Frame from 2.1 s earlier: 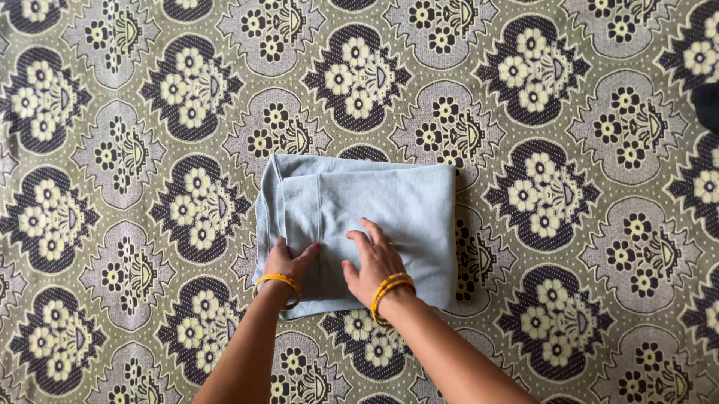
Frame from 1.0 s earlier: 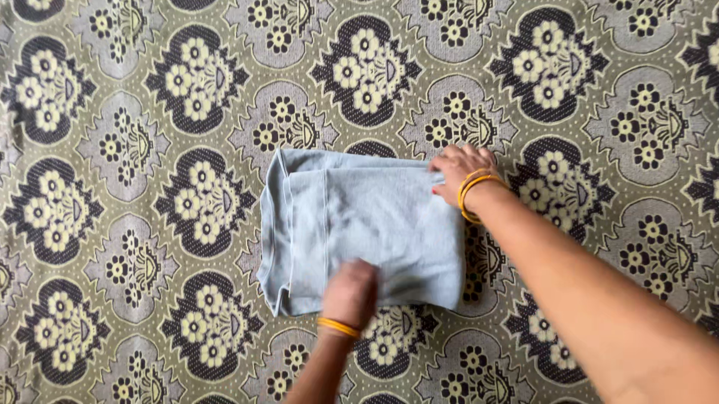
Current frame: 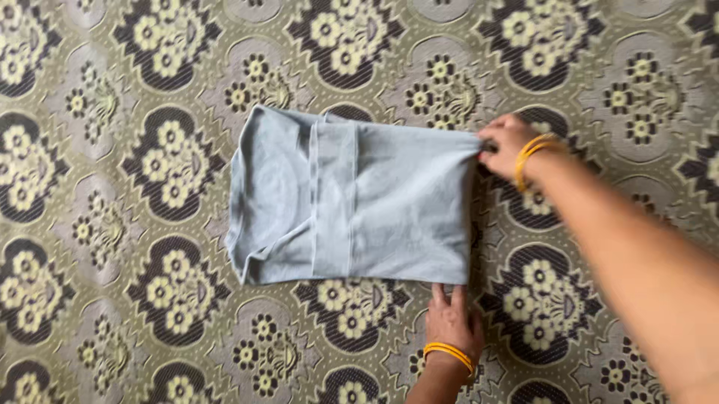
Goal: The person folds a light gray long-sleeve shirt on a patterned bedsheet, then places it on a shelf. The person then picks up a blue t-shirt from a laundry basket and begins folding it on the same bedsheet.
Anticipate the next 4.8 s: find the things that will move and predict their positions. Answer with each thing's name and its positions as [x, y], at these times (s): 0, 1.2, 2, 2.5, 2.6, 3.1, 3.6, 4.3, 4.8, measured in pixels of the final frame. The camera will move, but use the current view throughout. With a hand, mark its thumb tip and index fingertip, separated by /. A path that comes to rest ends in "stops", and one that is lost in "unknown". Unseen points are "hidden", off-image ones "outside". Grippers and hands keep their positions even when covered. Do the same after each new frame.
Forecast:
light gray long-sleeve shirt: [354, 202] [285, 197] [376, 208] [357, 192] [367, 199] [392, 196] [381, 181] [322, 181] [276, 195]
left hand: [473, 312]/[457, 283] [204, 192]/[246, 200] [509, 267]/[503, 223] [449, 144]/[439, 120] [450, 153]/[440, 126] [486, 132]/[479, 114] [434, 183]/[406, 138] [192, 153]/[257, 149] [228, 176]/[234, 162]
right hand: [478, 160]/[479, 130] [236, 284]/[244, 211] [521, 224]/[538, 208] [448, 274]/[438, 273] [440, 266]/[423, 274] [460, 273]/[446, 273] [466, 242]/[495, 236] [262, 258]/[294, 200] [270, 184]/[295, 133]

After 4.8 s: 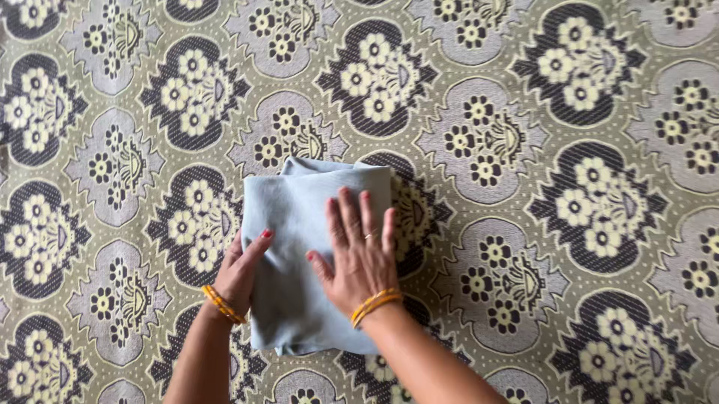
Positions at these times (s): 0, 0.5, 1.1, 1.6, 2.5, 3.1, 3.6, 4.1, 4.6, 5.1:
light gray long-sleeve shirt: [318, 258] [329, 244] [312, 253] [338, 257] [337, 272] [345, 277] [356, 277] outside outside outside
left hand: [267, 241]/[271, 225] [284, 224]/[265, 200] [327, 233]/[305, 227] [262, 308]/[313, 276] [346, 302]/[296, 255] [339, 319]/[243, 302] [291, 282]/[267, 295] outside outside outside
right hand: [314, 250]/[337, 198] [345, 240]/[368, 185] [327, 269]/[349, 238] [341, 341]/[317, 294] [418, 256]/[431, 210] [379, 99]/[406, 68] [399, 297]/[437, 293] outside/[420, 402] outside outside

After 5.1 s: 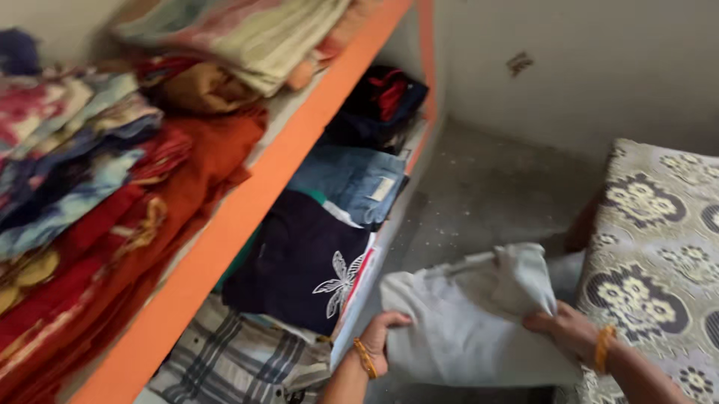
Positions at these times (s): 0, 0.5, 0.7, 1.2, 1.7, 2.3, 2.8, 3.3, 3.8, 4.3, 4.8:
light gray long-sleeve shirt: [474, 320] [293, 273] [229, 281] [191, 257] [185, 258] [187, 254] hidden hidden hidden hidden hidden
left hand: [405, 319]/[418, 321] [252, 295]/[273, 290] [188, 295]/[205, 291] [166, 286]/[172, 288] [162, 282]/[150, 279] [312, 261]/[313, 227] outside/[568, 403] outside unknown
right hand: [527, 320]/[525, 316] [341, 238]/[345, 226] [257, 217]/[257, 211] [200, 201]/[196, 179] [192, 229]/[199, 204] [328, 261]/[346, 225] outside outside unknown

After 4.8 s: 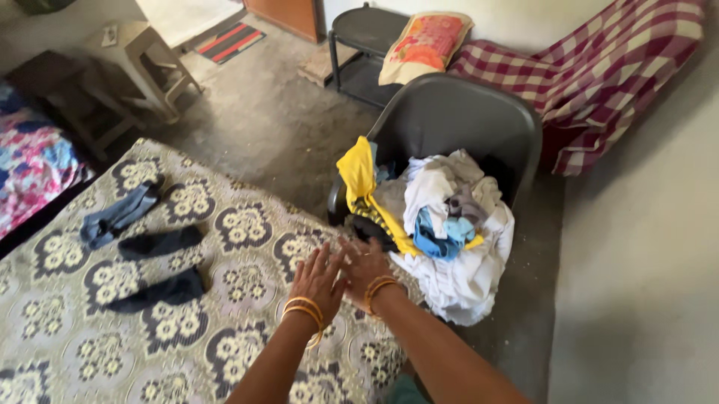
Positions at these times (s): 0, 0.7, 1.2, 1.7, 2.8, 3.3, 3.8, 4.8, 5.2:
white garment: [427, 193] [459, 183] [443, 184] [406, 135] [278, 345] [304, 235] stops
yellow garment: [362, 185] [362, 185] [362, 185] [362, 185] [362, 185] [362, 185] [362, 185] [364, 201] [398, 163]
pale sky-blue garment: [382, 171] [382, 171] [382, 171] [382, 171] [382, 171] [382, 171] [382, 171] [443, 167] [446, 139]
left hand: [342, 281]/[340, 249] [398, 197]/[392, 172] [396, 191]/[390, 169] [400, 188]/[378, 153] [250, 283]/[248, 276] [340, 248]/[335, 242] [367, 228]/[364, 225] [329, 237]/[318, 238] [382, 230]/[374, 200]
right hand: [342, 287]/[336, 261] [450, 212]/[444, 206] [450, 167]/[453, 161] [403, 106]/[405, 100] [310, 262]/[314, 252] [369, 252]/[372, 243] [413, 261]/[415, 252] [457, 216]/[463, 215] [394, 200]/[392, 203]

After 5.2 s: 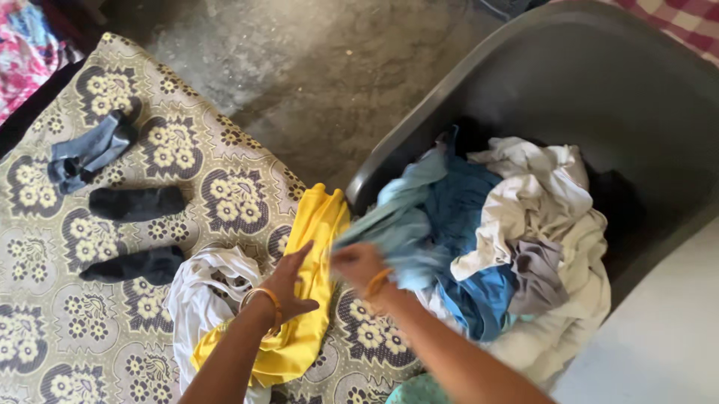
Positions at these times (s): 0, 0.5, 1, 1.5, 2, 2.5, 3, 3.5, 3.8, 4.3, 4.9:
pale sky-blue garment: [399, 219] [232, 353] outside stops
off-white garment: [508, 219] [508, 219] [502, 213] [473, 235] [274, 338] [256, 337] [167, 347] stops
blue t-shirt: [470, 241] [470, 241] [470, 241] [470, 241] [470, 241] [466, 217] [279, 292] [195, 340] [270, 311] outside [169, 395]
lavender-gray garment: [537, 275] [537, 275] [537, 275] [537, 275] [537, 275] [537, 275] [537, 275] [432, 224] [160, 349] outside [61, 393]
left hand: [313, 302]/[308, 246] [196, 357]/[194, 341] [281, 325]/[284, 303] [316, 305]/[318, 296] [253, 341]/[254, 340] [287, 322]/[285, 300] [227, 284]/[232, 269] [97, 317]/[118, 294] [204, 339]/[194, 309] outside outside/[102, 371]
right hand: [330, 263]/[330, 261] [376, 288]/[380, 272] [462, 247]/[474, 233] [419, 265]/[428, 268] [333, 356]/[326, 357] [435, 281]/[444, 273] [348, 254]/[347, 244] [419, 248]/[425, 244] outside outside [183, 341]/[190, 322]

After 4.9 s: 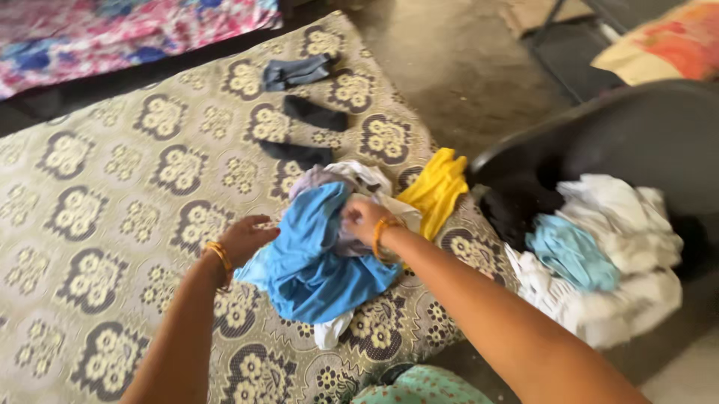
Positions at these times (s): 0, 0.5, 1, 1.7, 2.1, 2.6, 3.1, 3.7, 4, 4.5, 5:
blue t-shirt: [315, 258] [319, 255] [318, 273] [167, 333] [92, 363] [34, 320] outside outside [6, 258] outside outside
left hand: [278, 235]/[267, 221] [283, 302]/[271, 292] [260, 304]/[240, 288] [24, 309]/[24, 301] outside [41, 315]/[34, 300] outside outside outside outside outside
right hand: [344, 226]/[349, 219] [333, 279]/[327, 258] [261, 256]/[262, 244] [61, 262]/[31, 246] outside outside outside [90, 162]/[82, 164] [72, 195]/[85, 190] [41, 185]/[67, 189] outside

